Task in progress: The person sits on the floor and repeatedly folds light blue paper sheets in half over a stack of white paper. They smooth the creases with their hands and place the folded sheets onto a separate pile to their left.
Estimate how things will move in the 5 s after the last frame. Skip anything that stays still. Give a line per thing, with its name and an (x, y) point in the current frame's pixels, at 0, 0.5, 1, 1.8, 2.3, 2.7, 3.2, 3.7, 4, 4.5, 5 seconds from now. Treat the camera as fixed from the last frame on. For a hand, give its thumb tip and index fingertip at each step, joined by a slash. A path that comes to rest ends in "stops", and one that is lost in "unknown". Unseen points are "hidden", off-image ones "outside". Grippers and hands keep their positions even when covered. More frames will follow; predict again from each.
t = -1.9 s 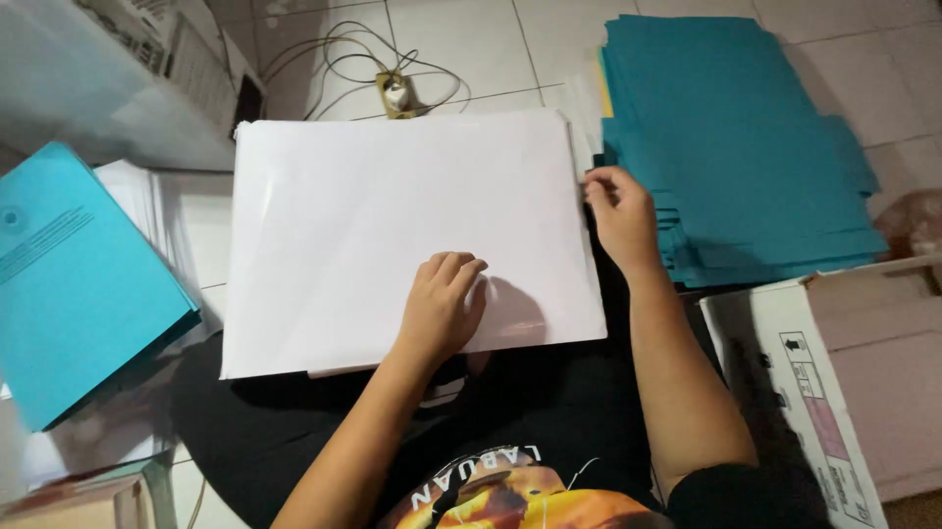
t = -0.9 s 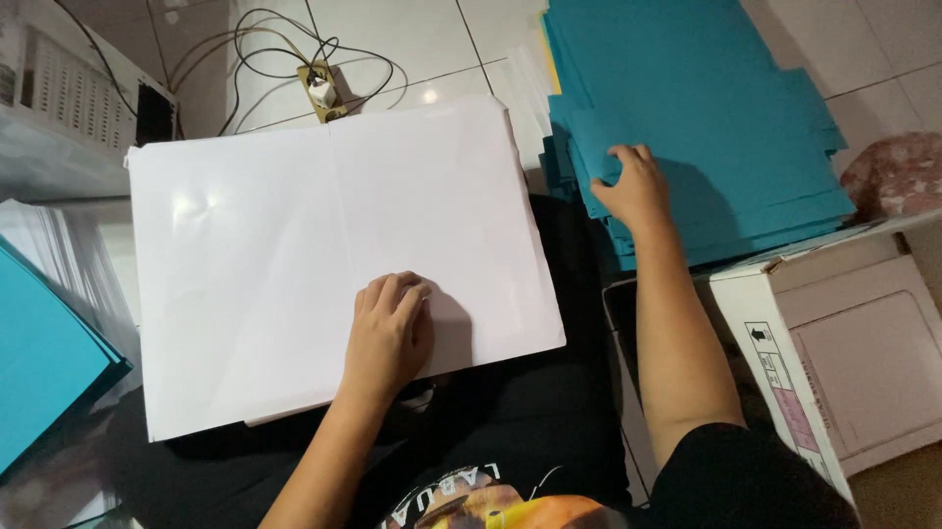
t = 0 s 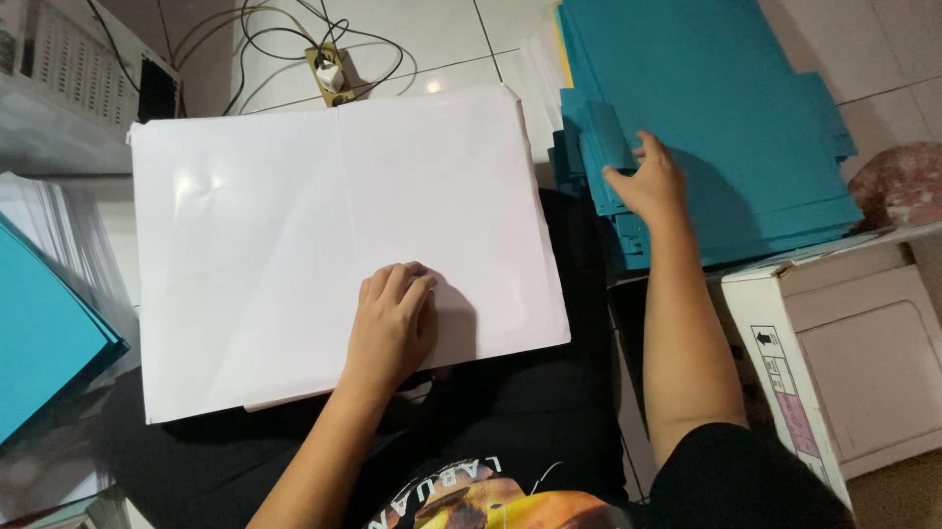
light blue paper folder sheet: (701, 103) (699, 106) (715, 100) (255, 265) (276, 266) (278, 267) (270, 267) (254, 284) (191, 343) (175, 331) (171, 330)
left hand: (425, 298)/(432, 286) (424, 297)/(430, 285) (420, 300)/(427, 285) (400, 340)/(384, 314) (381, 322)/(384, 318) (396, 327)/(386, 312) (414, 349)/(394, 311) (373, 362)/(376, 321) (378, 371)/(376, 319) (408, 369)/(408, 314) (398, 368)/(411, 316)
right hand: (608, 171)/(641, 138) (626, 160)/(640, 141) (678, 102)/(678, 97) (461, 314)/(447, 310) (407, 315)/(401, 261) (407, 290)/(416, 235) (501, 254)/(525, 211) (525, 272)/(535, 217) (473, 334)/(460, 250) (408, 287)/(388, 241) (400, 285)/(387, 233)

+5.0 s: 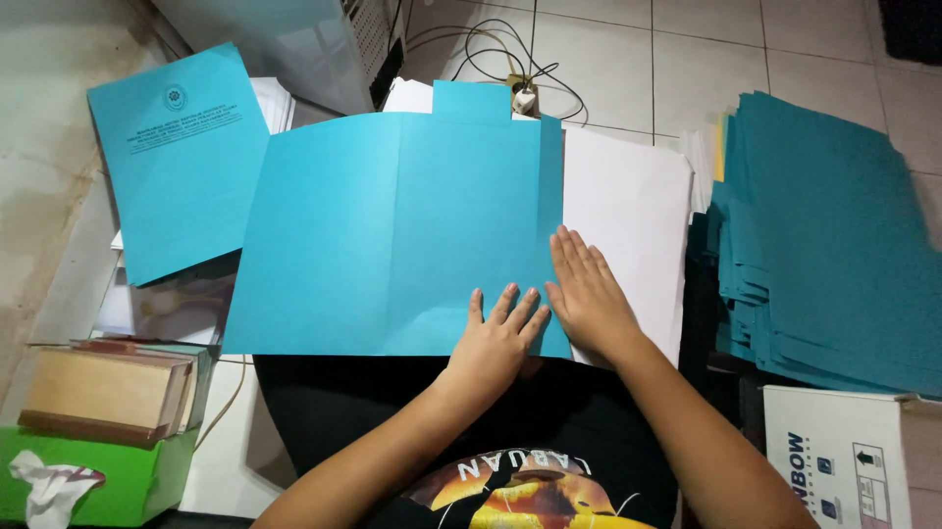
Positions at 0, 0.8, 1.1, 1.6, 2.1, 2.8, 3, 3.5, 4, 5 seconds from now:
light blue paper folder sheet: (397, 235) (398, 234) (396, 237) (397, 238) (533, 296) (515, 245) stops
left hand: (518, 349)/(549, 309) (517, 348)/(548, 309) (522, 352)/(548, 310) (519, 353)/(549, 313) (521, 454)/(577, 439) (407, 217)/(380, 181) (497, 283)/(484, 242) (471, 212)/(441, 174) (467, 208)/(428, 172) (469, 207)/(436, 170)
right hand: (546, 282)/(552, 237) (546, 286)/(553, 241) (537, 210)/(548, 173) (548, 237)/(553, 196) (683, 255)/(680, 246) (620, 253)/(643, 226) (612, 258)/(631, 228) (489, 240)/(488, 202) (580, 198)/(608, 165) (586, 248)/(608, 212)

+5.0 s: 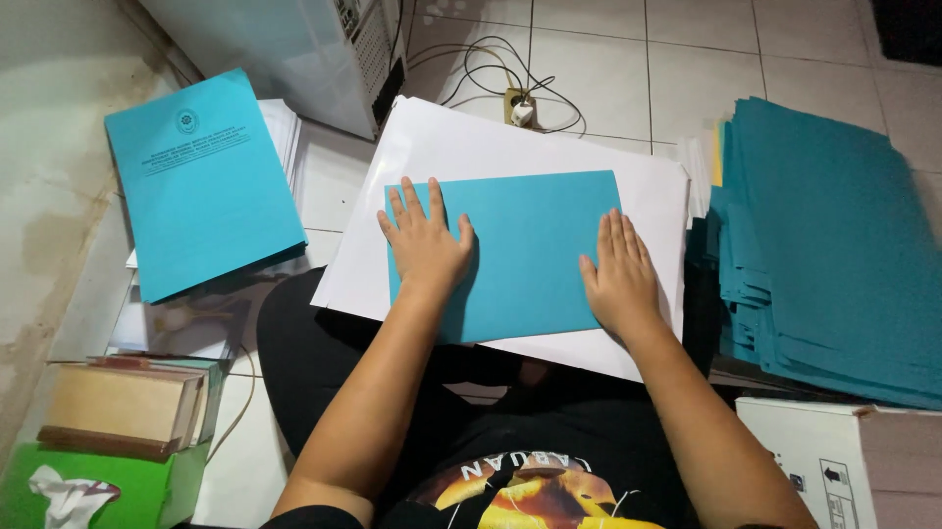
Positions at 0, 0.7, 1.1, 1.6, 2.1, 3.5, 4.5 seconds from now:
light blue paper folder sheet: (509, 257) (517, 259) (506, 260) (507, 261) (507, 262) (506, 260) (634, 169)
left hand: (465, 219)/(432, 184) (463, 220)/(434, 185) (417, 221)/(395, 190) (414, 221)/(375, 199) (550, 173)/(527, 137) (476, 281)/(469, 239) (435, 321)/(452, 304)
right hand: (581, 256)/(602, 220) (464, 213)/(481, 172) (537, 200)/(566, 168) (560, 200)/(591, 170) (561, 200)/(591, 170) (574, 268)/(613, 236) (638, 260)/(621, 235)

